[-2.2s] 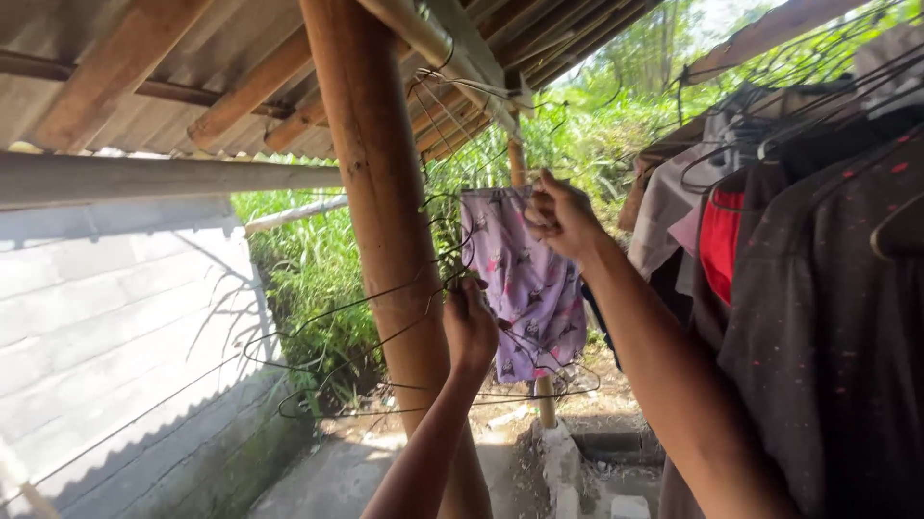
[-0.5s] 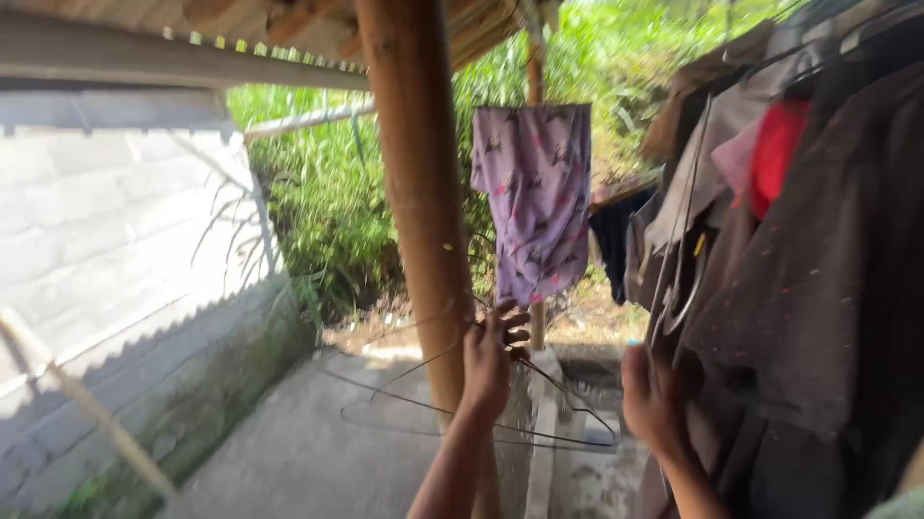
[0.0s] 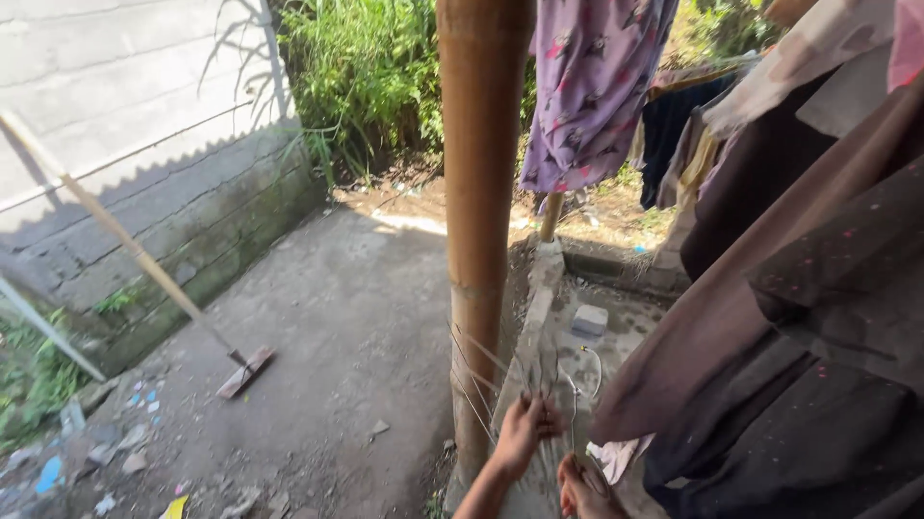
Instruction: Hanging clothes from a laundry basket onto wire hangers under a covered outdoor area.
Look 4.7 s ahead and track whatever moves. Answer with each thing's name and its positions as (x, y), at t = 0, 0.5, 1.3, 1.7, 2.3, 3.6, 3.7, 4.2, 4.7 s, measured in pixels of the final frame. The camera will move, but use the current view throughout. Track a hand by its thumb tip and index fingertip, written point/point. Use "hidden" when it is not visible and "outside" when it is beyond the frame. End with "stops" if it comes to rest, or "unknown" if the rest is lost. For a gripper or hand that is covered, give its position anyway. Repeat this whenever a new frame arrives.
bunch of dark wire hangers: (505, 396) outside outside outside hidden hidden hidden hidden hidden
silver wire hanger: (573, 421) (399, 513) outside outside outside hidden hidden hidden hidden
left hand: (536, 397)/(549, 399) outside outside outside outside outside outside outside outside
right hand: (564, 499)/(563, 518) outside outside outside outside unknown

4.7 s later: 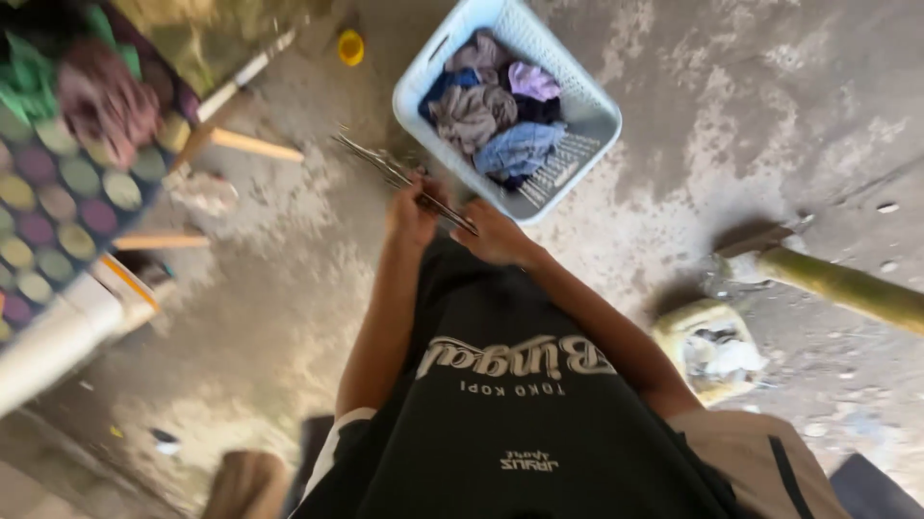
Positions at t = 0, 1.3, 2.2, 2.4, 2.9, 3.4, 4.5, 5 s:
bunch of dark wire hangers: (411, 185) (551, 172) (551, 186) stops
single dark wire hanger: hidden hidden (545, 190) (546, 194) (558, 194) (512, 148) (515, 167) (517, 171)
left hand: (417, 179)/(423, 174) (458, 130)/(456, 135) (458, 128)/(456, 131) (458, 128)/(456, 132) (457, 132)/(455, 134) (486, 116)/(485, 120) (461, 136)/(457, 135) (484, 137)/(482, 123)
right hand: (455, 229)/(467, 219) (536, 194)/(543, 196) (542, 201)/(549, 202) (549, 203)/(551, 204) (572, 207)/(570, 210) (536, 171)/(533, 171) (521, 158)/(515, 159) (516, 165)/(513, 166)

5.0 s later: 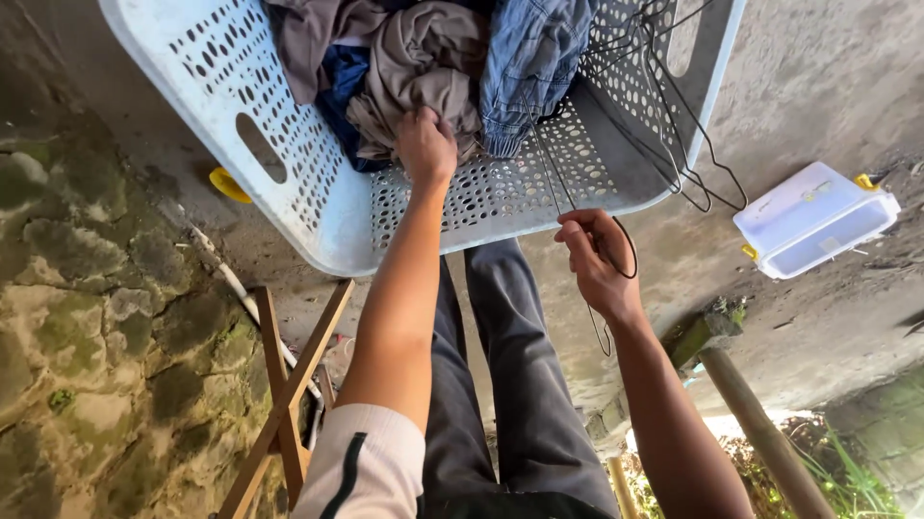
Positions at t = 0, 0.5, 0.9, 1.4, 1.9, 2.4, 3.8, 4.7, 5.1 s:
single dark wire hanger: (580, 231) (586, 258) outside hidden hidden hidden hidden hidden hidden
tan shirt: (419, 79) (437, 235) outside hidden hidden hidden hidden hidden hidden
left hand: (458, 125)/(434, 111) (369, 251)/(381, 240) outside unknown
right hand: (569, 224)/(562, 220) (553, 299)/(561, 278) outside unknown

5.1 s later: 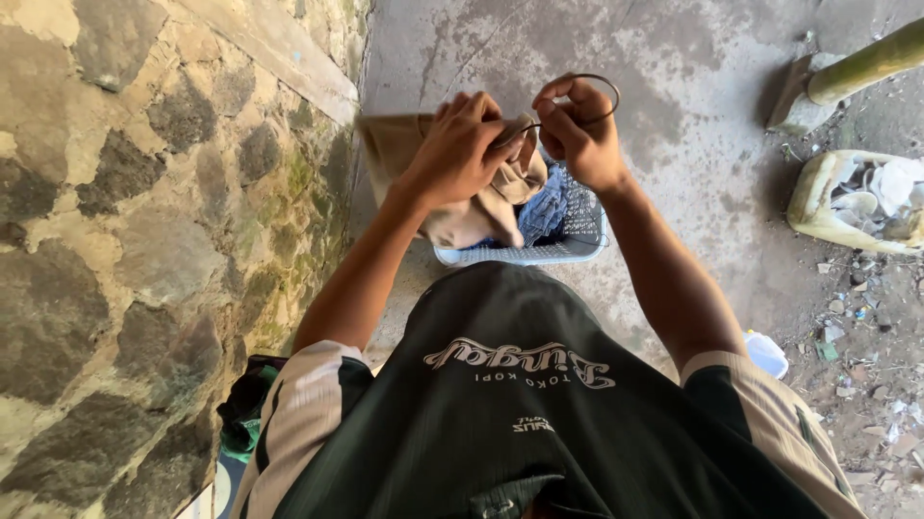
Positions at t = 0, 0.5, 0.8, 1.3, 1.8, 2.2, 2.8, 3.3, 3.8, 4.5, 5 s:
single dark wire hanger: (531, 133) (501, 107) (492, 114) (439, 118) (467, 133) (501, 128) (538, 116) (555, 120) (581, 133) (910, 303) outside
tan shirt: (469, 187) (477, 177) (470, 163) (495, 167) (510, 180) (519, 160) (516, 166) (539, 173) (547, 180) (740, 301) outside
left hand: (524, 145)/(514, 135) (492, 106)/(483, 114) (499, 107)/(494, 115) (432, 126)/(427, 141) (471, 140)/(463, 150) (498, 138)/(488, 148) (449, 129)/(440, 121) (465, 141)/(462, 109) (506, 124)/(503, 122) (853, 221)/(852, 217) outside
right hand: (542, 109)/(537, 109) (519, 183)/(529, 186) (511, 159)/(524, 150) (607, 139)/(586, 133) (623, 124)/(625, 117) (543, 133)/(550, 102) (551, 93)/(547, 103) (569, 90)/(565, 97) (643, 182)/(655, 167) (910, 439)/(905, 438) outside

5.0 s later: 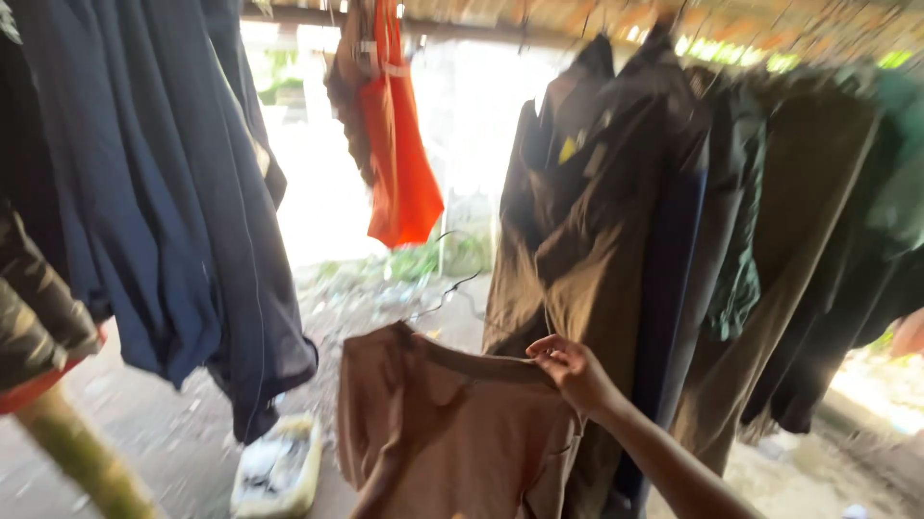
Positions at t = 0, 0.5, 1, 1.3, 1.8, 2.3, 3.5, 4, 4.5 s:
single dark wire hanger: (445, 320) (573, 115) (556, 5) (547, 17) (541, 37) hidden hidden hidden hidden
tan shirt: (459, 432) (537, 300) (542, 231) (532, 241) (523, 270) (523, 270) hidden hidden hidden
left hand: (457, 394)/(414, 355) (567, 229)/(522, 170) (558, 116)/(531, 70) (533, 119)/(528, 93) (545, 209)/(529, 162) outside/(404, 504) outside outside outside
right hand: (541, 357)/(531, 352) (617, 178)/(606, 141) (580, 3)/(572, 4) (568, 34)/(561, 39) (545, 120)/(568, 63) (380, 451)/(372, 417) outside outside outside

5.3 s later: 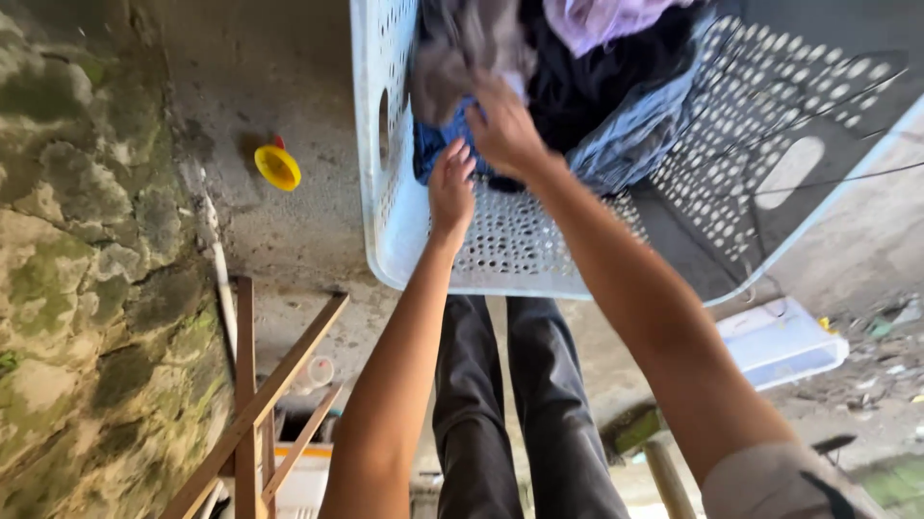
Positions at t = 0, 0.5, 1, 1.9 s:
brown garment with gray waistband: (469, 55) (498, 442) (791, 473) (695, 322)
left hand: (456, 156)/(461, 139) (447, 203)/(475, 173) (574, 266)/(542, 227) (571, 281)/(575, 239)
right hand: (473, 114)/(474, 87) (504, 339)/(505, 342) (606, 224)/(606, 196) (564, 290)/(595, 198)

